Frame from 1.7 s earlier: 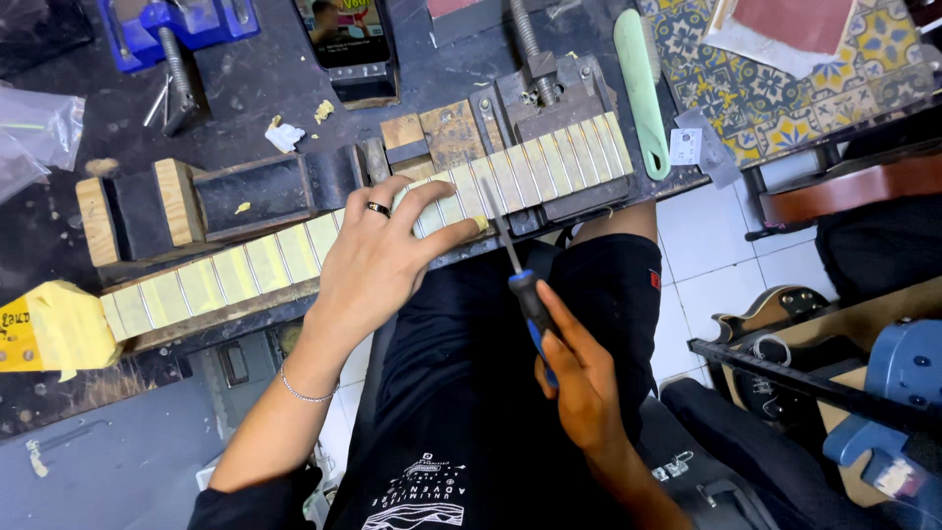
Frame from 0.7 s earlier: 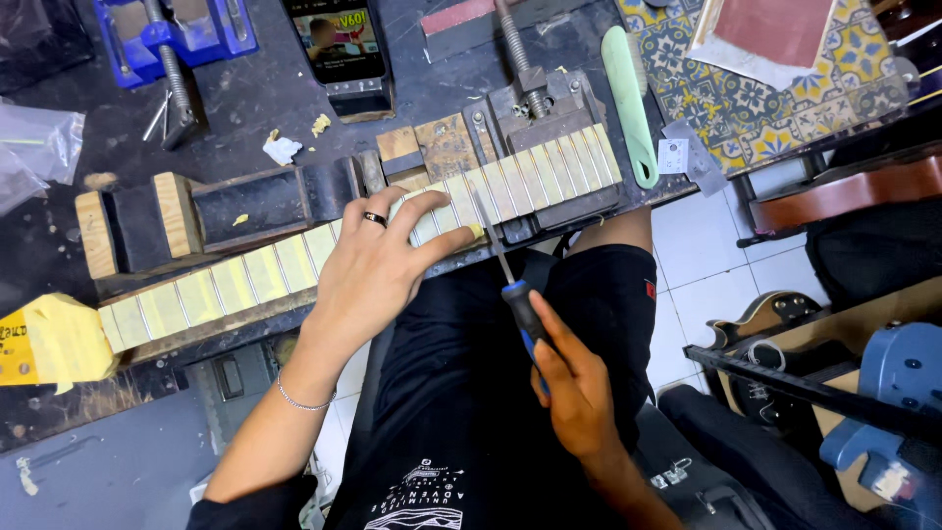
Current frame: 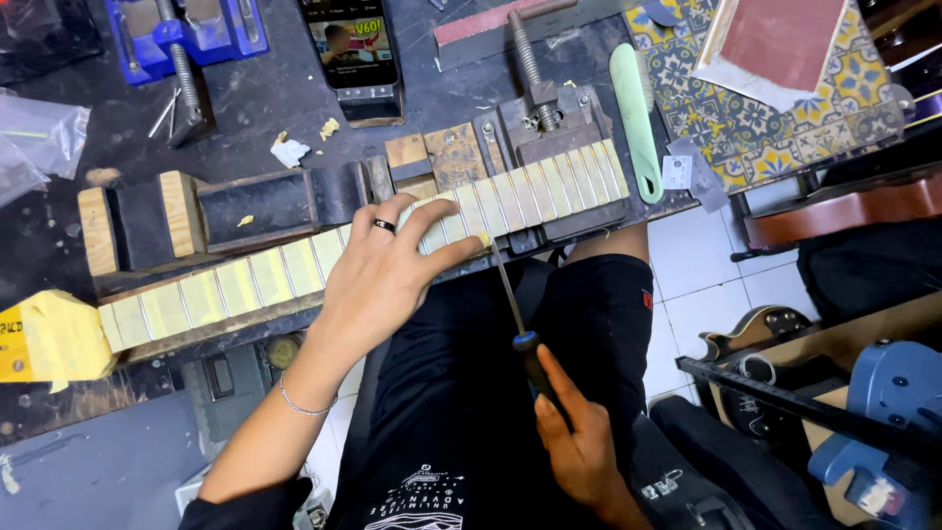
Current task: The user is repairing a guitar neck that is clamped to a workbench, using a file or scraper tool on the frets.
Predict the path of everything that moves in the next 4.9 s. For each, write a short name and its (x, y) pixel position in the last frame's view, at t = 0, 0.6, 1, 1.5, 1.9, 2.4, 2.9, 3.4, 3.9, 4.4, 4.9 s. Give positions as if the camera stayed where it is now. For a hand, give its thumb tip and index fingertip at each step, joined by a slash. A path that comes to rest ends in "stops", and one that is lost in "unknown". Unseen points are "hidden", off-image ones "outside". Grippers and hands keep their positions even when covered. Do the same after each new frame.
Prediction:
metal file with blue and black handle: (525, 342) (515, 322) (529, 340) (529, 341) (526, 322) (529, 317) (528, 317) (527, 322) (527, 325) (528, 285) (521, 284)
left hand: (421, 252)/(473, 241) (421, 252)/(475, 242) (426, 249)/(473, 239) (422, 250)/(474, 238) (424, 250)/(474, 237) (426, 251)/(475, 233) (429, 251)/(474, 233) (428, 248)/(473, 230) (431, 249)/(472, 229) (443, 250)/(462, 219) (443, 245)/(460, 217)
right hand: (542, 403)/(542, 349) (525, 387)/(529, 333) (549, 401)/(546, 346) (549, 402)/(545, 346) (552, 380)/(545, 326) (555, 373)/(549, 320) (556, 374)/(547, 320) (555, 380)/(546, 327) (553, 382)/(546, 329) (573, 338)/(551, 286) (562, 329)/(540, 284)

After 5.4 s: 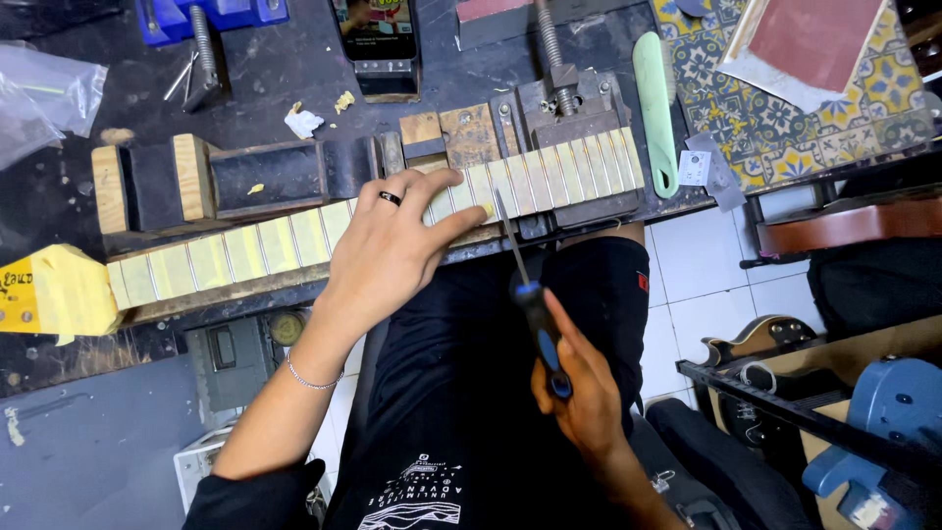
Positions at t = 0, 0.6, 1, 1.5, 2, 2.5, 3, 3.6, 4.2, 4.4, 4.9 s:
metal file with blue and black handle: (527, 291) (528, 311) (520, 276) (521, 276) (526, 292) (518, 260) (520, 258) (519, 273) (532, 286) (522, 294) (513, 271)
left hand: (449, 229)/(477, 212) (442, 230)/(482, 211) (448, 224)/(479, 198) (440, 222)/(478, 192) (436, 226)/(476, 193) (438, 221)/(474, 188) stops
right hand: (563, 342)/(547, 292) (549, 367)/(548, 315) (543, 335)/(538, 279) (545, 335)/(539, 280) (565, 338)/(545, 296) (554, 304)/(535, 261) (557, 301)/(534, 260) (550, 318)/(534, 276) (570, 332)/(550, 287) (553, 340)/(540, 296) (538, 322)/(533, 274)

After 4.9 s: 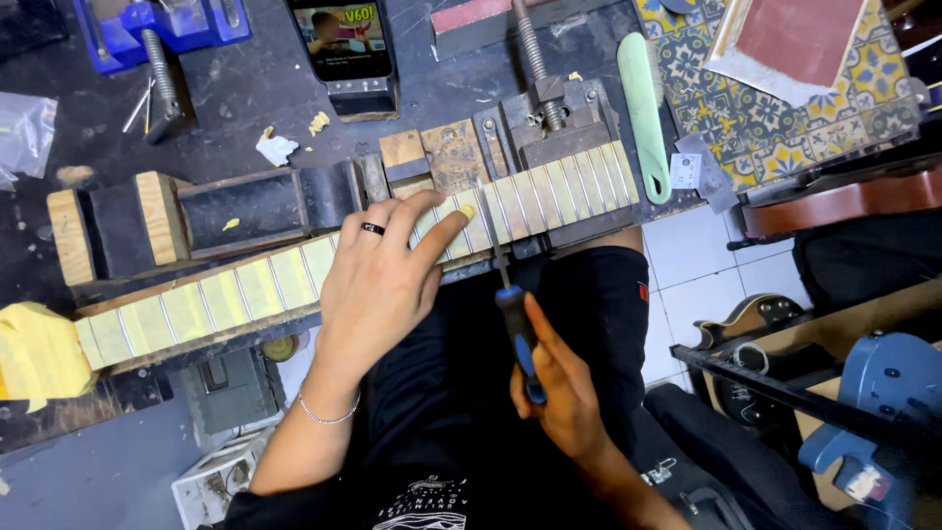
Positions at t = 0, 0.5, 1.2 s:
metal file with blue and black handle: (509, 296) (506, 289) (528, 356)
left hand: (428, 255)/(457, 217) (427, 261)/(456, 219) (439, 264)/(471, 251)
right hand: (539, 349)/(530, 295) (529, 349)/(524, 293) (530, 412)/(529, 376)

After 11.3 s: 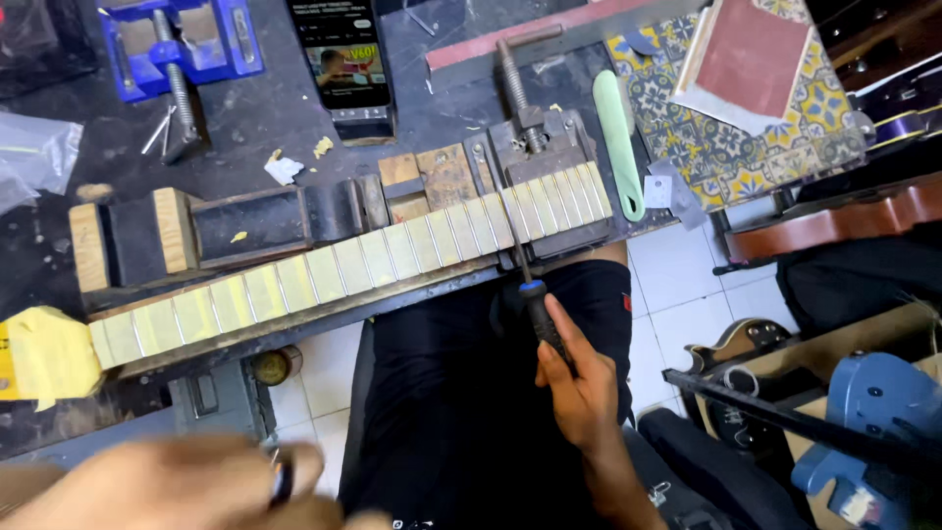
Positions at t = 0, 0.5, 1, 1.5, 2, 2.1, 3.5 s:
metal file with blue and black handle: (531, 289) (531, 299) (538, 332) (527, 343) (516, 350) (511, 339) (503, 307)
left hand: (417, 505)/(301, 521) (437, 274)/(430, 241) (438, 252)/(457, 227) (441, 254)/(460, 245) (432, 258)/(465, 252) (436, 258)/(466, 252) (446, 258)/(462, 241)
right hand: (547, 346)/(552, 297) (556, 356)/(552, 304) (570, 381)/(558, 333) (560, 397)/(548, 345) (540, 408)/(536, 354) (529, 396)/(528, 343) (527, 362)/(522, 306)

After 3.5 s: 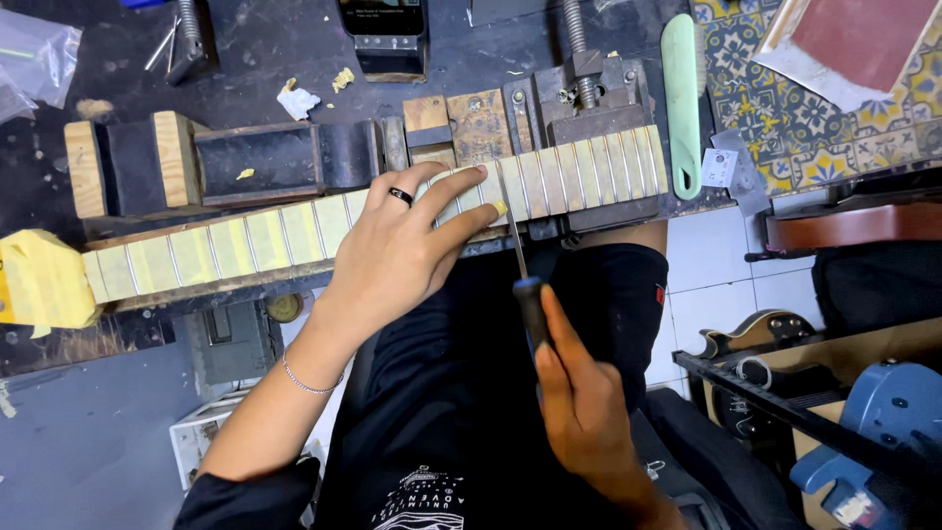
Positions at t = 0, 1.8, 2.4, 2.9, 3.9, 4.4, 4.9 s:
metal file with blue and black handle: (527, 286) (536, 279) (535, 282) (544, 288) (523, 262) (540, 294) (526, 243)
right hand: (547, 349)/(548, 287) (576, 334)/(555, 279) (573, 338)/(556, 283) (585, 349)/(565, 289) (544, 341)/(542, 270) (576, 347)/(556, 286) (565, 311)/(545, 253)

